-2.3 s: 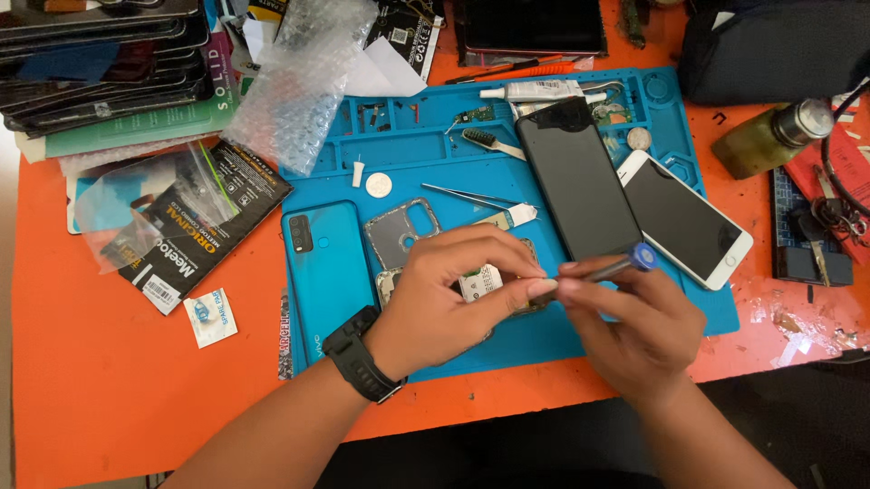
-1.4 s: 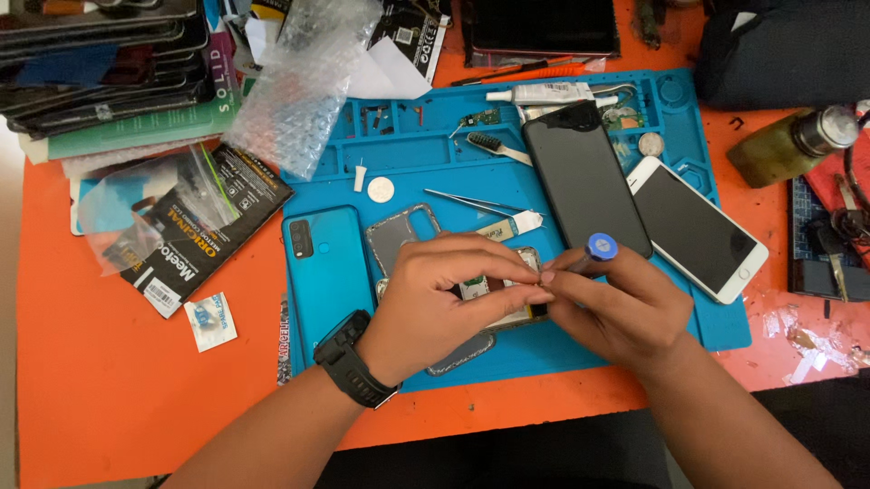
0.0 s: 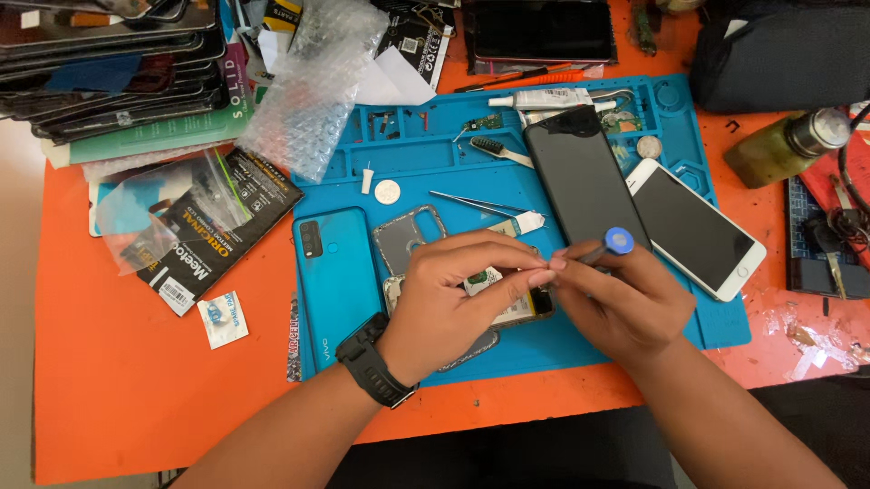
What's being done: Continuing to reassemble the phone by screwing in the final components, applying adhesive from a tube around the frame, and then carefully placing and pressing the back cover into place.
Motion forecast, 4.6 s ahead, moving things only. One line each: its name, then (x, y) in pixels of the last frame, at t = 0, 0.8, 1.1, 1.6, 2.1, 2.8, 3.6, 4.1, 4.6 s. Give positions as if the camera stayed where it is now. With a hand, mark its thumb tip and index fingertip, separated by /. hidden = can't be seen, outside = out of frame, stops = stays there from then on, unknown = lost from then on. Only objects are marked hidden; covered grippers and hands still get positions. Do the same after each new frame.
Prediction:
screwdriver with blue cap: (593, 254) (663, 239) (695, 274) (671, 281) (665, 289) (634, 282) (616, 314) (609, 316) (593, 322)
left hand: (546, 278)/(549, 271) (537, 300)/(512, 297) (535, 307)/(492, 273) (536, 306)/(495, 270) (529, 299)/(489, 266) (536, 295)/(516, 274) (518, 341)/(533, 302) stops
right hand: (549, 272)/(559, 262) (648, 236)/(744, 230) (688, 270)/(810, 258) (663, 278)/(766, 261) (650, 296)/(779, 287) (619, 278)/(710, 279) (605, 315)/(670, 315) (596, 319)/(656, 308) (568, 328)/(629, 325)

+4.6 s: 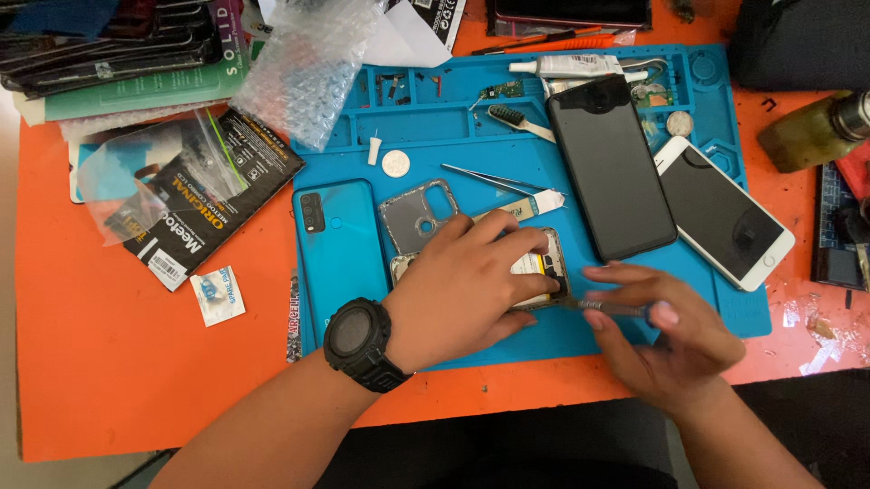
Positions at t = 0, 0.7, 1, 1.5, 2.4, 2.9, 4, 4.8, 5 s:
screwdriver with blue cap: (618, 308) (603, 324) (618, 282) (599, 129) (556, 144) (557, 149) (637, 155) (623, 171) (624, 176)
left hand: (530, 321)/(551, 284) (530, 319)/(551, 286) (545, 326)/(556, 287) (539, 254)/(519, 178) (491, 182)/(493, 159) (486, 179)/(495, 170) (514, 221)/(496, 196) (508, 210)/(494, 189) (508, 209)/(495, 191)
right hand: (588, 314)/(663, 314) (575, 323)/(625, 332) (588, 297)/(665, 277) (578, 141)/(653, 38) (552, 146)/(569, 111) (556, 151)/(573, 121) (619, 152)/(733, 113) (607, 180)/(734, 136) (595, 181)/(731, 148)

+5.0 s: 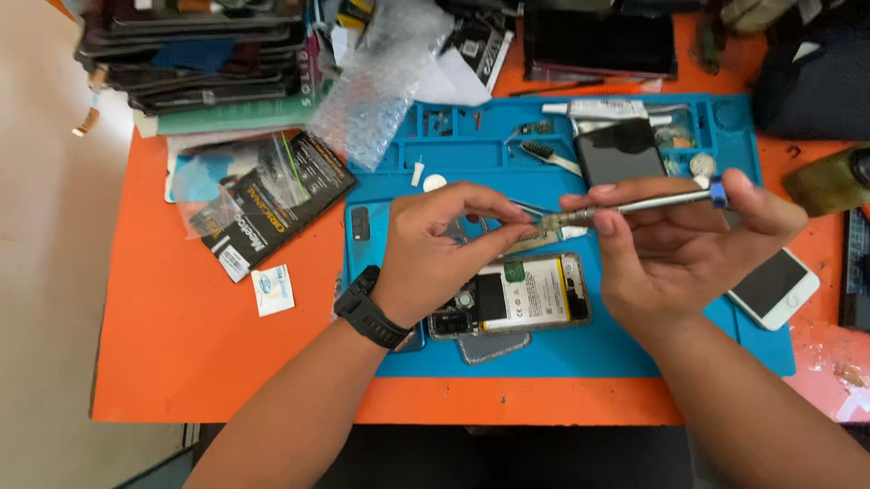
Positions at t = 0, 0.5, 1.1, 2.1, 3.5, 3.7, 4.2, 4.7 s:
screwdriver with blue cap: (633, 206) (625, 238) (472, 320) (438, 338) (553, 269) (577, 170) (540, 186) (547, 190)
left hand: (533, 232)/(522, 215) (506, 270)/(500, 242) (483, 314)/(496, 266) (485, 316)/(494, 270) (495, 340)/(492, 265) (502, 351)/(501, 259) (495, 343)/(513, 262) (487, 313)/(526, 236)
right hand: (610, 211)/(719, 186) (637, 222)/(740, 198) (523, 326)/(570, 295) (494, 340)/(510, 326) (546, 277)/(565, 253) (577, 198)/(595, 154) (541, 198)/(535, 178) (531, 222)/(528, 188)

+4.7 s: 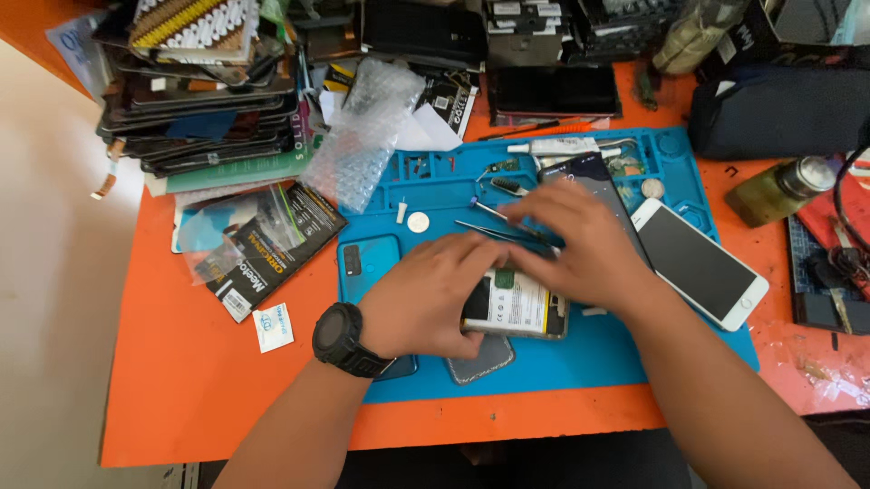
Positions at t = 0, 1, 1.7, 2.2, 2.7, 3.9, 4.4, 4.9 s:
opened phone with exposed battery: (492, 299) (455, 211) (445, 209) (441, 219) (444, 220) (454, 232) (447, 230) (447, 228)
black smartphone: (595, 211) (595, 211) (595, 211) (595, 211) (595, 211) (595, 211) (596, 224) (613, 223)
left hand: (471, 332)/(500, 259) (453, 210)/(413, 179) (489, 250)/(412, 161) (482, 246)/(418, 169) (490, 244)/(421, 170) (498, 253)/(440, 178) (483, 243)/(432, 179) (482, 242)/(433, 179)
right hand: (505, 247)/(498, 217) (461, 283)/(487, 188) (476, 270)/(485, 194) (483, 260)/(483, 209) (491, 258)/(480, 230) (488, 277)/(484, 242) (553, 258)/(621, 162) (594, 264)/(641, 188)

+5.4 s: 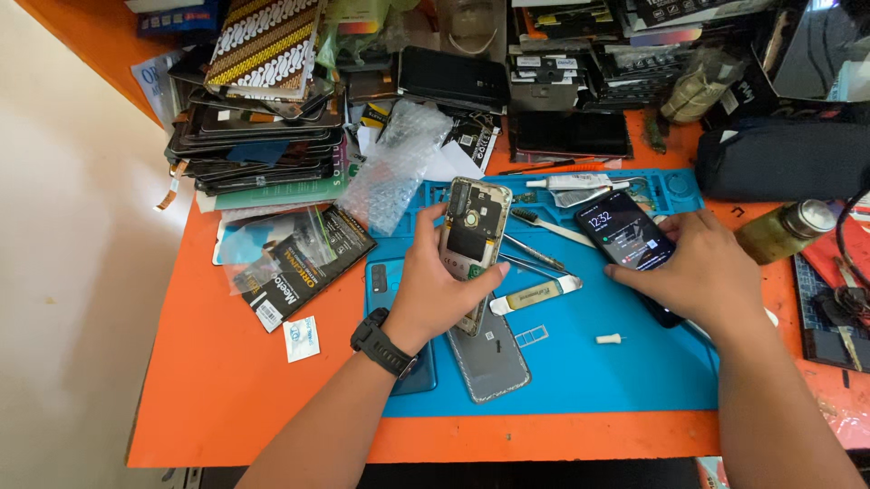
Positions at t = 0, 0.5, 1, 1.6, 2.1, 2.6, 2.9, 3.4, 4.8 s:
screwdriver with blue cap: (534, 253) (534, 253) (534, 253) (534, 253) (534, 253) (534, 253) (534, 253) (534, 253) (539, 301)
opened phone with exposed battery: (472, 253) (467, 252) (470, 252) (463, 238) (460, 235) (479, 240) (456, 224) (432, 226) (425, 229)
black smartphone: (639, 255) (657, 260) (684, 259) stops
left hand: (505, 267)/(460, 206) (500, 264)/(453, 202) (504, 263)/(450, 208) (491, 245)/(430, 204) (494, 241)/(465, 199) (479, 237)/(463, 200) (458, 221)/(431, 187) (460, 221)/(410, 186) (463, 228)/(397, 184)
right hand: (611, 269)/(667, 234) (622, 268)/(687, 238) (649, 261)/(715, 227) (523, 299)/(518, 276) (521, 310)/(520, 282) (528, 281)/(518, 232) (523, 282)/(511, 261) (492, 337)/(491, 299) (539, 307)/(533, 293)

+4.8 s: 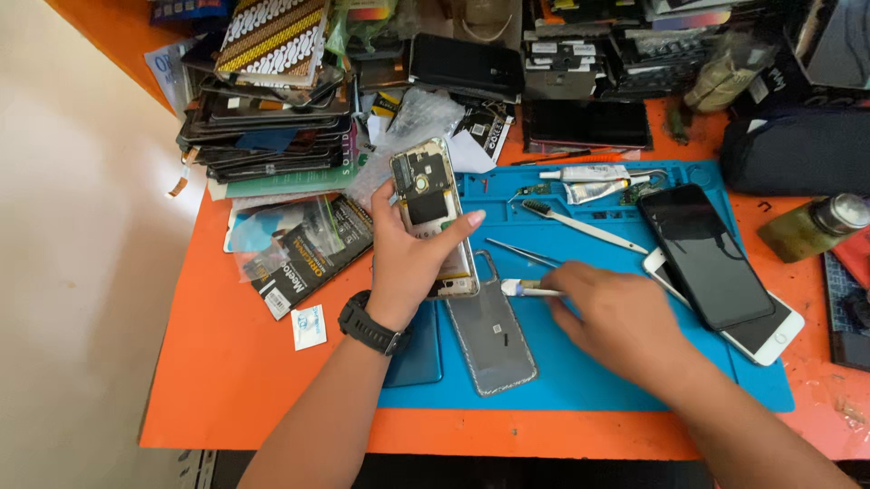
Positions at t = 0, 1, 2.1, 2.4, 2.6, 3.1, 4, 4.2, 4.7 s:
screwdriver with blue cap: (546, 292) (560, 273) (495, 307) (475, 311) (548, 261) (579, 243) (570, 248) stops
opened phone with exposed battery: (434, 219) (438, 222) (434, 217) (434, 220) (431, 220) (431, 218) (421, 211) (448, 252) (507, 343)
mint phone back cover with gray inside: (489, 327) (519, 289) (517, 281) (517, 281) (517, 281) (517, 281) (536, 234) (592, 209) (590, 212)
flat metal pry tool: (530, 287) (545, 260) stops
left hand: (472, 218)/(406, 173) (478, 225)/(409, 176) (453, 205)/(417, 178) (455, 208)/(409, 182) (453, 207)/(402, 179) (448, 208)/(400, 175) (426, 175)/(376, 159) (456, 238)/(394, 206) (553, 379)/(492, 298)
right hand: (550, 302)/(544, 287) (537, 295)/(562, 275) (502, 325)/(491, 303) (485, 326)/(481, 317) (538, 269)/(534, 259) (585, 250)/(582, 244) (584, 249)/(575, 228) (637, 217)/(621, 202) (637, 213)/(617, 202)

